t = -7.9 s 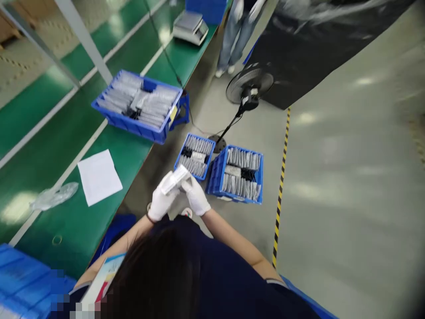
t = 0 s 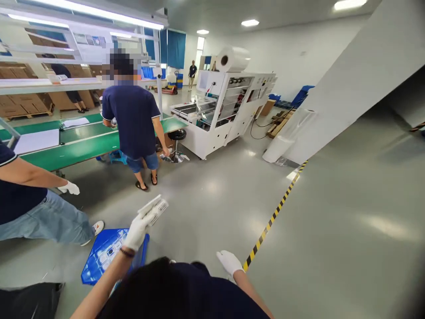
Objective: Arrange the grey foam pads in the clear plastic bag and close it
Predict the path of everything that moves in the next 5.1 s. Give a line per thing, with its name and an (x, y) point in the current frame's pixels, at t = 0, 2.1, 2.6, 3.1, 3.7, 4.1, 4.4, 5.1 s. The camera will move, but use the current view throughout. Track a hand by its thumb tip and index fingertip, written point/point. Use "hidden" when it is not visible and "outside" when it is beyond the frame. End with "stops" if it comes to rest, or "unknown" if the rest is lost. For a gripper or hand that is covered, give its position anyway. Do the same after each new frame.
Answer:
white barcode label strip: (153, 211) hidden hidden (155, 108) (141, 107) (143, 112) stops

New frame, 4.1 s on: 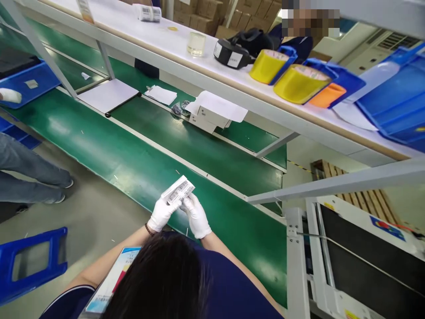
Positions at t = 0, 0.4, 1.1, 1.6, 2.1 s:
white barcode label strip: (179, 191) (175, 195) (172, 203) (175, 207) (168, 203)
left hand: (184, 202)/(179, 186) (179, 206)/(169, 190) (176, 213)/(171, 198) (177, 216)/(173, 201) (157, 201)/(159, 192)
right hand: (186, 199)/(184, 191) (179, 202)/(177, 195) (175, 207)/(172, 206) (177, 210)/(174, 209) (176, 212)/(173, 208)

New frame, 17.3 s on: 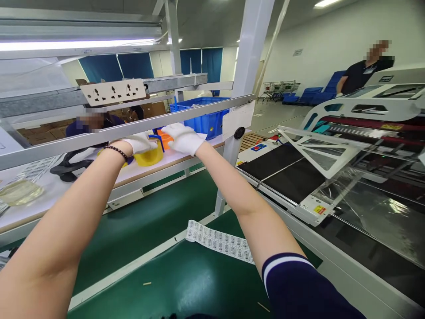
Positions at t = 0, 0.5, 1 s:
blue dispenser with wide yellow tape: (149, 151) (152, 147) (160, 139)
blue dispenser with orange core: (167, 137) (172, 107) (179, 132)
left hand: (160, 141)/(152, 144) (160, 156)/(153, 149) (166, 147)/(160, 140)
right hand: (171, 141)/(164, 131) (167, 127)/(173, 123) (176, 131)/(182, 135)

